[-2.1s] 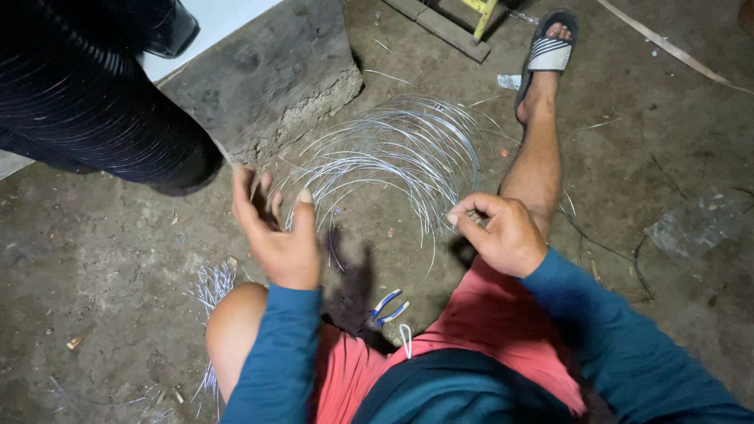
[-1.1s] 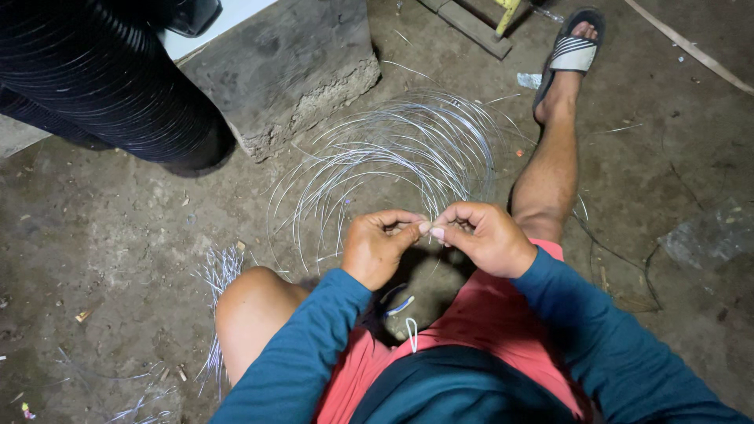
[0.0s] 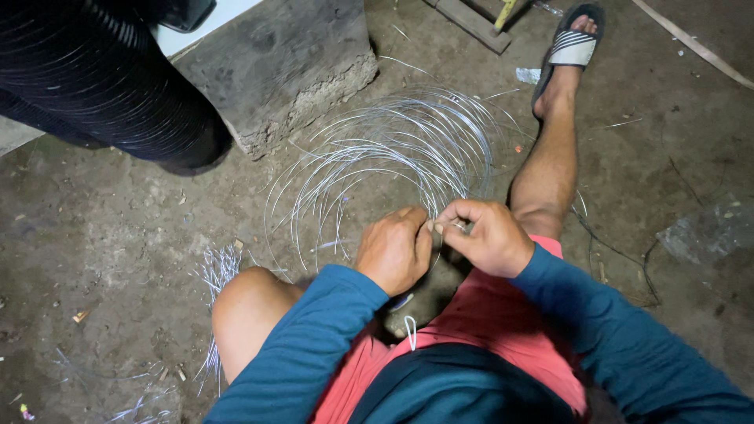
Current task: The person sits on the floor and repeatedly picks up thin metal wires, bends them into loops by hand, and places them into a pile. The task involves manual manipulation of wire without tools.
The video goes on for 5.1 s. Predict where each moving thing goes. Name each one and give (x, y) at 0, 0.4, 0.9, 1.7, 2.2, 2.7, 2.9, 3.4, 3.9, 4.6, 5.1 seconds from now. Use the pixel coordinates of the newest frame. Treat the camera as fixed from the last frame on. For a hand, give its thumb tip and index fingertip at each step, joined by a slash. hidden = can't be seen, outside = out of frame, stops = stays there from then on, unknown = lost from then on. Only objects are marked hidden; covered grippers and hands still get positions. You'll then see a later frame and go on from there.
thin silver wire: (434, 224) (461, 226) (467, 244) (465, 248) (469, 254) (475, 236) (471, 232) (541, 207) (393, 240) (209, 328) hidden
left hand: (426, 228)/(419, 231) (453, 230)/(448, 243) (453, 250)/(451, 250) (461, 252)/(457, 249) (465, 255)/(467, 266) (465, 246)/(479, 227) (454, 238)/(452, 228) (426, 269)/(426, 267) (360, 272)/(367, 271) (203, 340)/(200, 341) (221, 340)/(190, 327)
right hand: (444, 232)/(442, 227) (477, 247)/(475, 223) (477, 252)/(471, 248) (473, 253)/(466, 253) (481, 256)/(488, 252) (494, 255)/(487, 240) (499, 245)/(502, 245) (669, 144)/(672, 170) (569, 110)/(561, 125) (427, 233)/(421, 221) (424, 216)/(428, 214)

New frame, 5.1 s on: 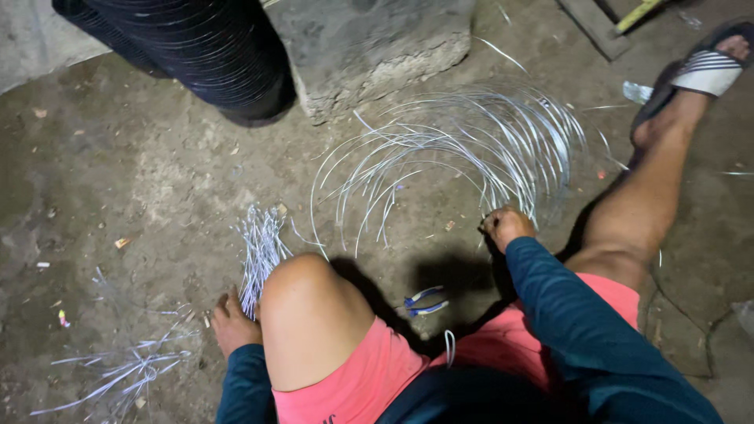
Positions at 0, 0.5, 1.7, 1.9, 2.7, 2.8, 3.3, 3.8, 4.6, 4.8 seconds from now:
thin silver wire: hidden (436, 173) (481, 113) (496, 177) (479, 215) (482, 224) (493, 229) (426, 274) (427, 267) (427, 268)
left hand: (257, 303)/(230, 284) (321, 227)/(309, 201) (294, 193)/(308, 183) (399, 206)/(412, 199) (473, 232)/(475, 222) (474, 236)/(477, 225) (479, 245)/(483, 236) (414, 208)/(426, 201) (408, 207)/(418, 205) (406, 206)/(417, 204)
right hand: (483, 222)/(487, 220) (472, 206)/(474, 204) (606, 257)/(599, 235) (609, 244)/(602, 232) (465, 275)/(461, 263) (491, 257)/(493, 232) (505, 235)/(510, 215) (435, 297)/(435, 268) (441, 278)/(438, 267) (438, 278)/(437, 269)

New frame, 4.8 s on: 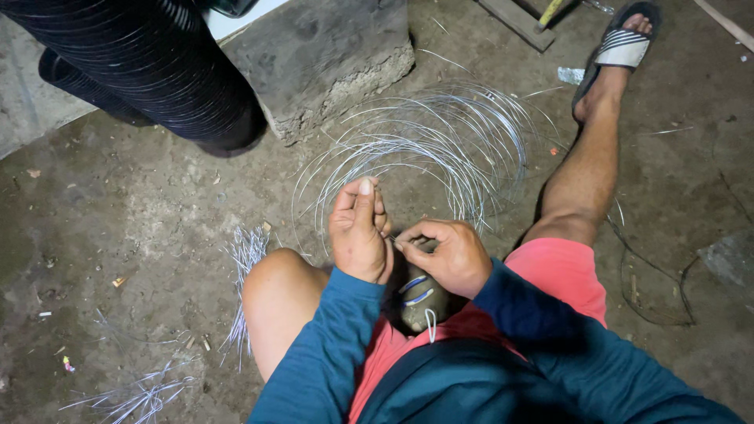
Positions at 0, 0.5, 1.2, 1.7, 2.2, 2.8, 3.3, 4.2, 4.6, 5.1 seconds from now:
thin silver wire: (391, 239) (399, 233) (409, 243) (410, 234) (406, 234) (446, 215) (462, 237) (462, 228) (473, 234) (494, 245)
left hand: (364, 186)/(373, 184) (274, 189)/(281, 184) (245, 202)/(263, 211) (273, 196)/(282, 201) (273, 189)/(280, 188) (455, 238)/(449, 223) (454, 238)/(456, 233) (454, 227)/(454, 224) (468, 241)/(462, 241) (484, 250)/(477, 260)
right hand: (403, 248)/(402, 241) (469, 250)/(470, 243) (499, 265)/(503, 258) (489, 249)/(495, 245) (489, 255)/(490, 250) (474, 232)/(473, 234) (470, 241)/(468, 243) (474, 232)/(468, 237) (478, 243)/(478, 244) (520, 275)/(514, 242)

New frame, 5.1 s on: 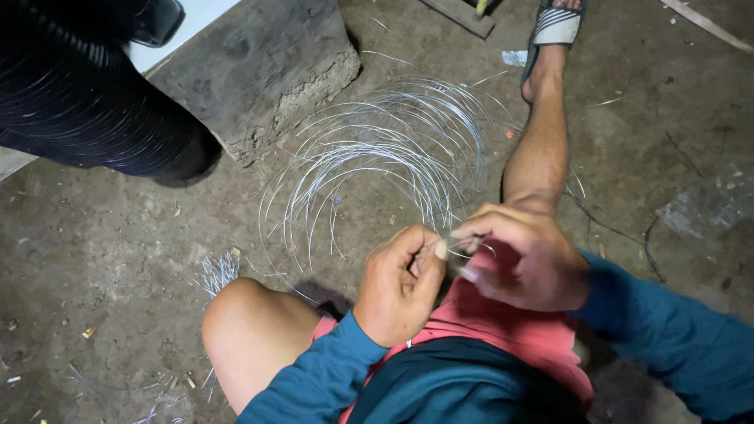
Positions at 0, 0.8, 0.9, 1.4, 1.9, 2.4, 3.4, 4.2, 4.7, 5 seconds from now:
thin silver wire: (450, 246) (456, 256) (457, 258) (460, 258) (456, 267) (460, 253) (519, 211) (187, 330) hidden hidden
left hand: (440, 253)/(435, 264) (449, 252)/(450, 267) (449, 254)/(451, 268) (451, 258)/(445, 261) (451, 266)/(457, 280) (444, 262)/(448, 228) (392, 268)/(395, 260) (186, 356)/(188, 354) (238, 347)/(198, 342) (175, 317)/(137, 313)
right hand: (479, 272)/(469, 240) (489, 273)/(465, 261) (493, 274)/(472, 263) (472, 260)/(464, 262) (472, 273)/(469, 265) (495, 280)/(469, 252) (637, 148)/(675, 183) (437, 220)/(439, 212) (430, 211)/(435, 217) (473, 179)/(468, 170)

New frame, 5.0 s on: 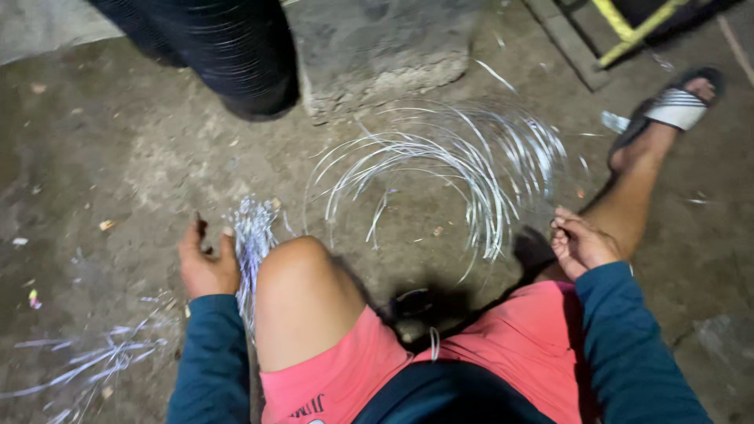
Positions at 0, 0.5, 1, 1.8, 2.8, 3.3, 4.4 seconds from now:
thin silver wire: (536, 188) (562, 248) (439, 216) (500, 274) (490, 208) (437, 274) (486, 202)
left hand: (228, 232)/(195, 215) (516, 273)/(515, 242) (491, 244)/(506, 240) (402, 203)/(415, 197) (463, 207)/(475, 193) (451, 188)/(459, 174) (470, 206)/(477, 195)
right hand: (559, 215)/(555, 203) (557, 333)/(555, 327) (580, 307)/(586, 281) (677, 255)/(671, 256) (522, 238)/(512, 217) (466, 299)/(441, 288) (499, 227)/(509, 186)

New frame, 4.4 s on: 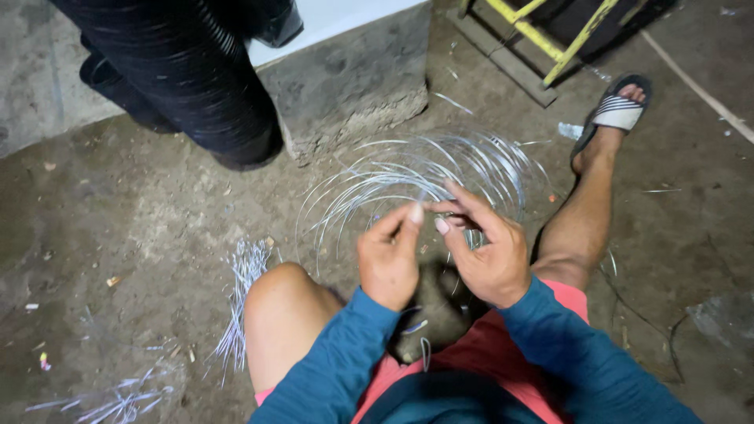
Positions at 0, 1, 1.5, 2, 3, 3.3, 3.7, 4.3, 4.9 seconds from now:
thin silver wire: (429, 208) (408, 254) (409, 253) (431, 231) (463, 255) (462, 255) (467, 255) (493, 267) (496, 285)
left hand: (417, 214)/(423, 206) (274, 213)/(292, 211) (262, 214)/(280, 215) (426, 239)/(421, 225) (458, 251)/(459, 246) (454, 249)/(456, 245) (463, 257)/(458, 256) (484, 269)/(479, 270) (489, 281)/(487, 302)
right hand: (442, 227)/(441, 191) (482, 267)/(488, 260) (494, 266)/(497, 261) (476, 241)/(475, 241) (479, 262)/(467, 258) (476, 257)/(468, 261) (472, 262)/(466, 260) (512, 286)/(505, 272) (515, 296)/(514, 287)

